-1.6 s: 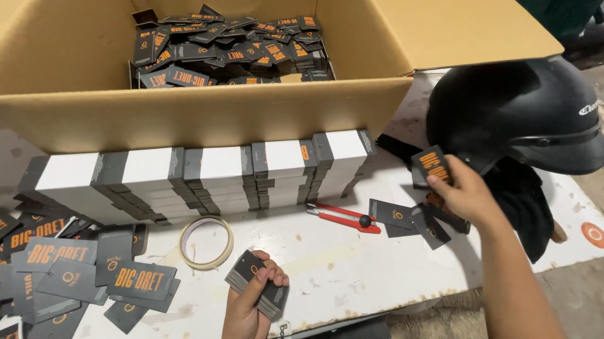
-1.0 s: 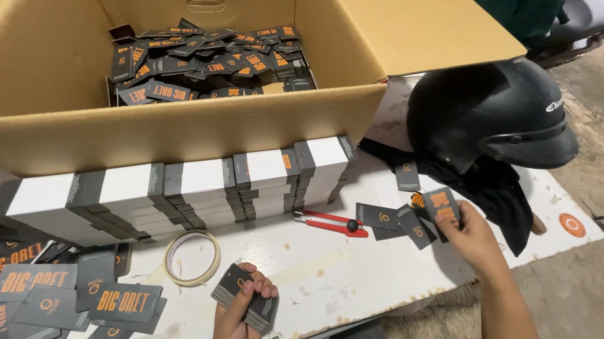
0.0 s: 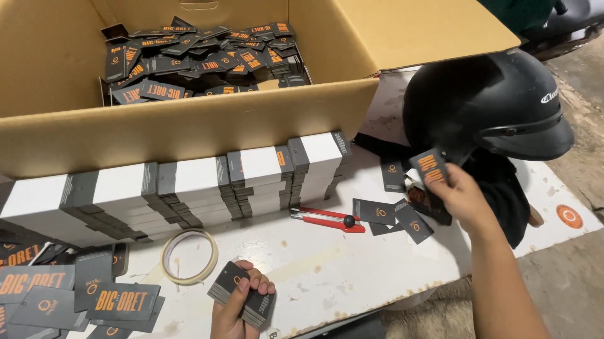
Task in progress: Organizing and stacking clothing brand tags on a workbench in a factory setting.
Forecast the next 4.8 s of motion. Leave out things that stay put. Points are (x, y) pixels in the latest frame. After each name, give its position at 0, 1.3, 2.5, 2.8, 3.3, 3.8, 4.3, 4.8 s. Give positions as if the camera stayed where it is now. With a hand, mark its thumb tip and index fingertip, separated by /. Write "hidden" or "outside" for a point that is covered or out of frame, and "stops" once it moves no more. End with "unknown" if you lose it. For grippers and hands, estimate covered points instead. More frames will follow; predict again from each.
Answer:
thick stack of black tags: (242, 295) (242, 294) (241, 294) (242, 294) (247, 298) (256, 297) (245, 295) (242, 297)
black BIG ORET tag: (430, 169) (428, 204) stops
black BIG ORET tag: (375, 211) (397, 247) (418, 284) (384, 277) (336, 259) (284, 254) (290, 263) hidden
black BIG ORET tag: (383, 228) hidden (392, 287) (365, 285) (315, 280) (299, 267) (312, 240) (308, 253)
left hand: (243, 278)/(249, 267) (242, 278)/(248, 267) (242, 281)/(249, 268) (242, 280)/(249, 269) (245, 282)/(259, 271) (264, 284)/(259, 268) (248, 276)/(252, 262) (222, 276)/(249, 264)
right hand: (426, 178)/(423, 171) (406, 251)/(397, 223) (411, 287)/(404, 274) (388, 289)/(402, 290) (326, 273)/(320, 252) (277, 268)/(281, 261) (302, 251)/(298, 235) (310, 257)/(298, 243)

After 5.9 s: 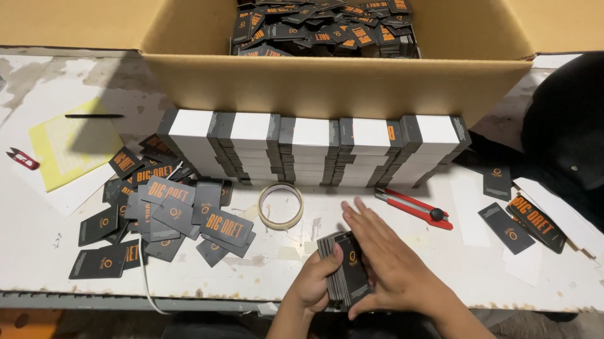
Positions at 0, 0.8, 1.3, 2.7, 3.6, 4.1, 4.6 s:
black BIG ORET tag: (506, 228) (506, 228) (506, 228) (439, 250) (410, 265) (408, 264) (387, 275)
left hand: (340, 246)/(357, 241) (369, 267)/(367, 249) (362, 270)/(363, 242) (365, 267)/(368, 245) (365, 269)/(366, 246) (367, 269)/(368, 246) (371, 268)/(368, 251)
right hand: (348, 325)/(344, 216) (340, 296)/(362, 213) (406, 265)/(394, 234) (450, 270)/(452, 254) (409, 292)/(412, 272) (426, 284)/(417, 266) (376, 299)/(381, 288)

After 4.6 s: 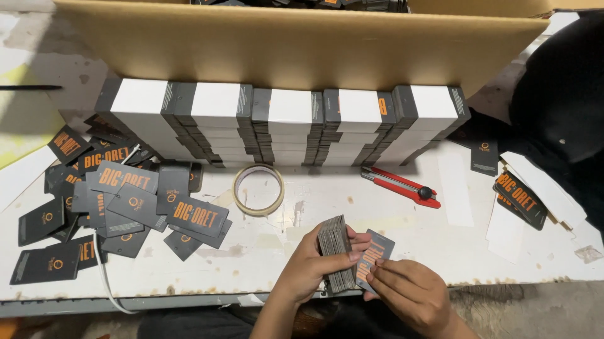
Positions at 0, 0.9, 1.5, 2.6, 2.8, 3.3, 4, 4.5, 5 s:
thick stack of black tags: (336, 254) (324, 249) (331, 251) (327, 249) (328, 249) (326, 249) (309, 243) (332, 251) (335, 251)
black BIG ORET tag: (374, 262) (385, 238) (373, 240) (386, 239) (389, 236) (377, 246) (382, 235) (376, 239) (379, 245)
left hand: (358, 257)/(354, 238) (344, 249)/(344, 226) (353, 253)/(348, 232) (349, 246)/(343, 226) (349, 248)/(344, 227) (346, 247)/(340, 227) (323, 238)/(323, 219) (357, 253)/(353, 235) (358, 252)/(353, 235)
right hand: (363, 288)/(368, 278) (407, 231)/(403, 222) (384, 232)/(387, 219) (377, 224)/(397, 220) (385, 222)/(397, 216) (387, 250)/(387, 229) (390, 243)/(392, 227) (372, 258)/(371, 242) (401, 252)/(392, 240)

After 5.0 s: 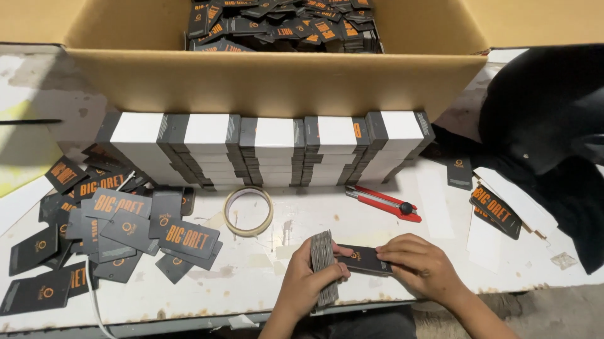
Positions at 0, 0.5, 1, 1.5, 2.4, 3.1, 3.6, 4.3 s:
thick stack of black tags: (324, 268) (325, 268) (324, 267) (320, 268) (312, 267) (320, 276) (299, 260) (294, 262)
black BIG ORET tag: (364, 260) (362, 258) (361, 261) (357, 256) (321, 252) hidden hidden hidden
left hand: (345, 268)/(340, 251) (348, 266)/(341, 251) (345, 266)/(339, 253) (337, 265)/(334, 253) (330, 264)/(331, 238) (336, 265)/(338, 239) (310, 246)/(306, 234) (299, 240)/(294, 242)
right hand: (388, 266)/(379, 255) (377, 272)/(374, 260) (375, 268)/(372, 261) (371, 250)/(371, 254) (327, 282)/(329, 280) (321, 326)/(302, 230) (310, 305)/(318, 242) (315, 286)/(330, 266)

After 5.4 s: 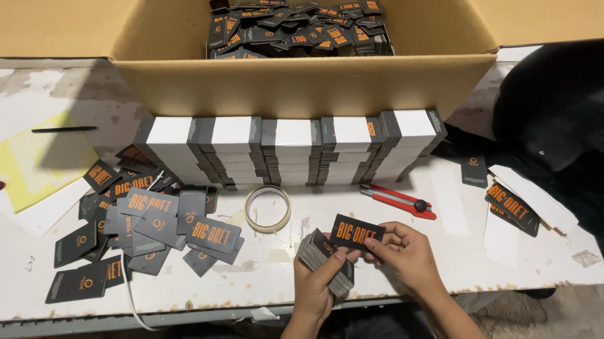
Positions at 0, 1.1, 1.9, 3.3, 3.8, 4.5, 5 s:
thick stack of black tags: (326, 263) (327, 261) (330, 261) (342, 268) (337, 266) (342, 261) (341, 262)
black BIG ORET tag: (357, 234) (344, 242) hidden hidden hidden hidden hidden
left hand: (345, 251)/(338, 239) (339, 249)/(344, 232) (342, 250)/(345, 233) (327, 253)/(331, 257) (330, 272)/(325, 260) (334, 268)/(326, 258) (339, 267)/(318, 255)
right hand: (367, 243)/(370, 234) (363, 268)/(362, 255) (350, 287)/(350, 269) (353, 277)/(337, 255) (353, 263)/(341, 254) (349, 279)/(345, 243) (355, 263)/(345, 245)

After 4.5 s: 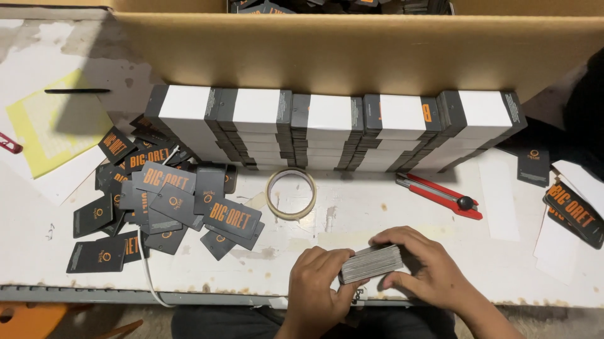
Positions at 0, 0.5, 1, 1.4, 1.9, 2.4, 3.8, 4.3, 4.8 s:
thick stack of black tags: (371, 264) (369, 264) (370, 261) (373, 259) (373, 259) (367, 262) (334, 242) (322, 234) (326, 237)
thin stack of black tags: hidden hidden hidden hidden hidden hidden hidden (362, 213) (237, 212)
left hand: (363, 273)/(353, 259) (367, 271)/(343, 254) (348, 274)/(348, 255) (342, 270)/(349, 251) (346, 268)/(351, 249) (361, 272)/(334, 239) (343, 239)/(335, 224) (331, 233)/(320, 220) (336, 230)/(334, 214)
right hand: (378, 284)/(375, 242) (384, 264)/(375, 244) (376, 272)/(392, 213) (376, 267)/(377, 233) (376, 271)/(375, 241) (394, 271)/(379, 244) (351, 243)/(348, 223) (364, 217)/(348, 210) (278, 246)/(272, 195)

